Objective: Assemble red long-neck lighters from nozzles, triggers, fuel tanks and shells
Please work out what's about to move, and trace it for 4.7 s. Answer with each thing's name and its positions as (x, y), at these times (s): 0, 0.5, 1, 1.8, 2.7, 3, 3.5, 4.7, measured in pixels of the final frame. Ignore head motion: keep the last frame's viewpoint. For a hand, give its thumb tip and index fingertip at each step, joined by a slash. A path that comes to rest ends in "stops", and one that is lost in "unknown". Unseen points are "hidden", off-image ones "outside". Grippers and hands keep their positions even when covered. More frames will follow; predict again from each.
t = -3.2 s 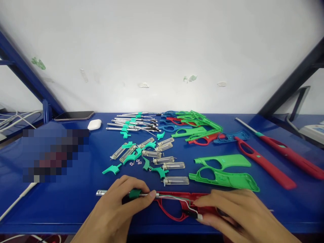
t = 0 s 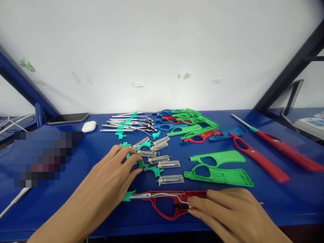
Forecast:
red lighter shell half: (178, 203) (180, 203) (181, 203) (183, 204) (183, 202) (183, 203) (183, 202) (186, 203)
metal nozzle with green collar: (128, 196) (128, 196) (128, 196) (124, 195) (124, 194) (124, 191) (125, 189) (128, 189)
green trigger: (141, 163) (169, 207) (171, 207) (175, 209) (176, 207) (174, 206) stops
left hand: (139, 166)/(141, 164) (151, 218)/(167, 208) (141, 218)/(164, 201) (151, 205)/(164, 204) (160, 212)/(172, 198) (145, 198)/(168, 193) (145, 196)/(167, 195) (164, 213)/(170, 197)
right hand: (207, 217)/(188, 207) (206, 215)/(190, 207) (205, 215)/(190, 205) (206, 214)/(190, 209) (205, 211)/(187, 204) (201, 216)/(188, 208) (200, 214)/(188, 208) (201, 228)/(183, 210)

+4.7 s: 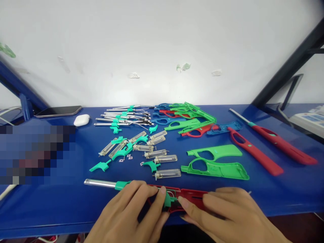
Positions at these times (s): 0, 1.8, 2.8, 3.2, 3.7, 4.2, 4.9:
red lighter shell half: (182, 197) (181, 195) (181, 193) (180, 194) (180, 196) (176, 199) (176, 199)
metal nozzle with green collar: (121, 186) (122, 185) (120, 190) (120, 191) (112, 191) (126, 191) (126, 191)
clear fuel tank: (167, 159) (167, 159) (167, 159) (167, 159) (167, 159) (164, 158) (170, 152)
black-handled screwdriver: hidden hidden hidden hidden hidden (242, 171) (194, 162)
left hand: (159, 208)/(166, 191) (157, 210)/(164, 196) (162, 212)/(169, 190) (158, 213)/(168, 200) (150, 198)/(161, 187) (134, 160)/(140, 163) (133, 160)/(139, 164)

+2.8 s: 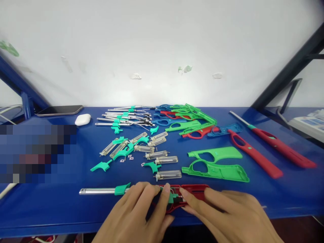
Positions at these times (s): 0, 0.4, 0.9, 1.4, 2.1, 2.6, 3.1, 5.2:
metal nozzle with green collar: (121, 190) (121, 191) (114, 191) (127, 191) stops
clear fuel tank: (167, 160) (167, 160) (167, 160) (165, 159) (171, 153) (164, 164) (163, 168) (160, 178)
black-handled screwdriver: hidden hidden hidden (242, 173) (195, 163) (194, 180) hidden (209, 217)
left hand: (163, 213)/(170, 191) (159, 214)/(169, 201) (151, 199)/(162, 188) (136, 160)/(140, 164) (134, 160)/(140, 164) (131, 158)/(145, 163) (134, 164)/(142, 162) unknown
right hand: (203, 214)/(182, 195) (199, 211)/(190, 200) (204, 198)/(194, 197) (185, 164)/(173, 159) (190, 159)/(178, 155) (170, 166)/(165, 162) (169, 174)/(162, 166) (187, 185)/(164, 177)

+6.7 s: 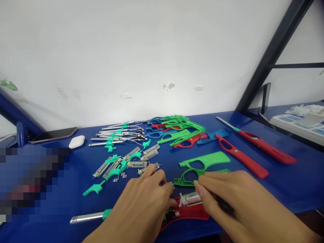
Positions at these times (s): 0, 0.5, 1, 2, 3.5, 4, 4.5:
clear fuel tank: (191, 198) (192, 201) (193, 201) (182, 192) (182, 193) (181, 193) (186, 198)
black-handled screwdriver: (224, 205) (217, 206) (216, 205) (215, 201) stops
left hand: (162, 198)/(171, 206) (169, 201)/(176, 203) (159, 201)/(170, 201) (158, 195)/(170, 199) (161, 199)/(171, 203) (159, 198)/(170, 202) (162, 202)/(174, 201)
right hand: (197, 186)/(209, 211) (201, 186)/(199, 206) (201, 189)/(199, 205) (189, 184)/(190, 201) (196, 190)/(190, 203) (194, 190)/(188, 203) (193, 191)/(186, 197)

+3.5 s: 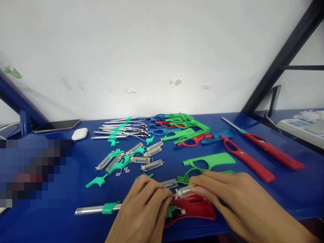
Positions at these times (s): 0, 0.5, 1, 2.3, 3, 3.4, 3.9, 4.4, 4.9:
metal nozzle with green collar: (110, 208) (108, 208) (108, 208) (104, 218) stops
clear fuel tank: (186, 191) (185, 191) (190, 196) (189, 200) (187, 201) stops
black-handled screwdriver: (223, 202) (221, 202) (222, 201) (214, 198) (215, 209) stops
left hand: (164, 196)/(175, 201) (163, 194)/(174, 200) (166, 199)/(178, 199) (173, 205)/(177, 201) (175, 204)/(180, 202) (180, 209)/(179, 206) (179, 210)/(179, 210) (179, 212)/(176, 209) (181, 214)/(178, 207)
right hand: (200, 189)/(194, 201) (198, 189)/(191, 201) (198, 189)/(190, 195) (194, 191)/(190, 198) (199, 200)/(187, 213) (196, 199)/(188, 215) (198, 198)/(187, 213) stops

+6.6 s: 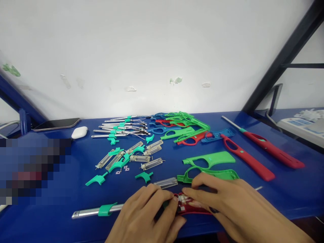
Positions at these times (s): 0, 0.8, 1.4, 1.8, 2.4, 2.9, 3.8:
black-handled screwdriver: (215, 210) (215, 210) (216, 211) (219, 214) (220, 213) (215, 211) (257, 188)
left hand: (181, 212)/(179, 205) (180, 212)/(179, 201) (179, 209)/(181, 202) (171, 204)/(180, 200) (173, 203)/(182, 201) (170, 202)/(180, 204) (177, 211)/(178, 206)
right hand: (212, 201)/(183, 200) (215, 199)/(185, 199) (216, 201)/(181, 194) (216, 202)/(184, 201) (216, 199)/(185, 202) (206, 201)/(181, 199) (200, 208)/(183, 211)

